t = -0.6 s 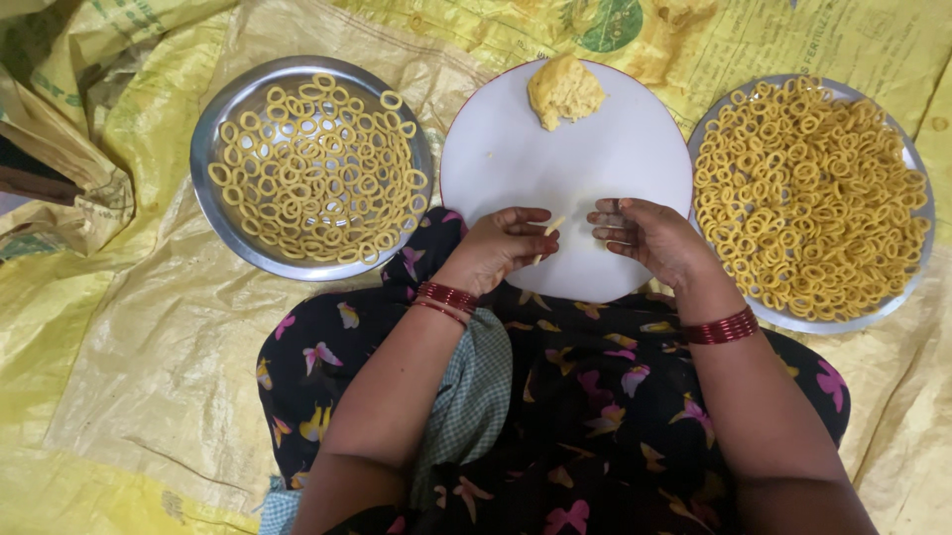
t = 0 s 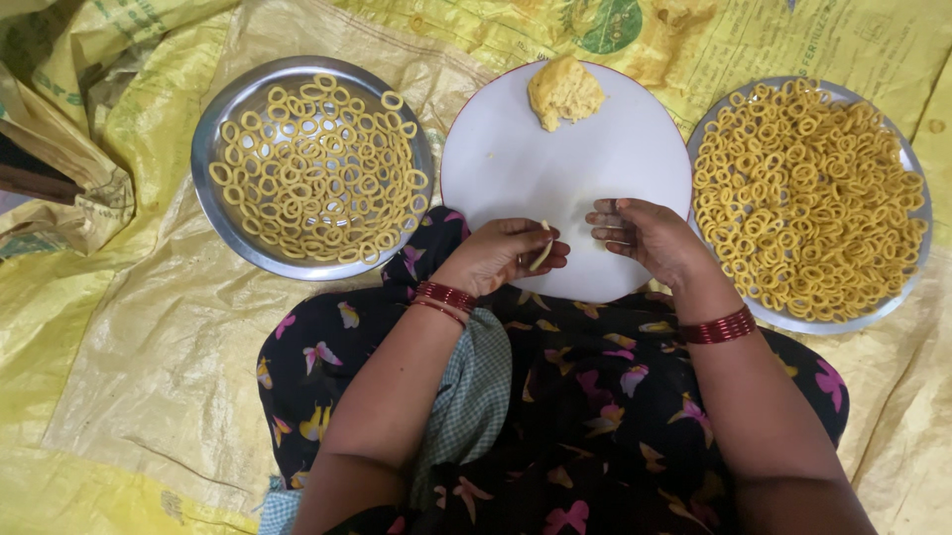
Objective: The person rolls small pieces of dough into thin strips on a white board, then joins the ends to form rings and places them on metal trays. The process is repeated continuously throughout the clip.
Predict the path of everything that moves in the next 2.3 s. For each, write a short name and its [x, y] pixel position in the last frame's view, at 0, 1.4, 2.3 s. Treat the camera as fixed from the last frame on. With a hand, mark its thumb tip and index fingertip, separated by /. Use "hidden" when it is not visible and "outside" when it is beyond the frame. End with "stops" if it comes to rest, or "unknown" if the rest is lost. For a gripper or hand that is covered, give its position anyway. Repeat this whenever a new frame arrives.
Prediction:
right hand: [621, 202]/[598, 209] [566, 231]/[561, 219] [644, 192]/[654, 159]

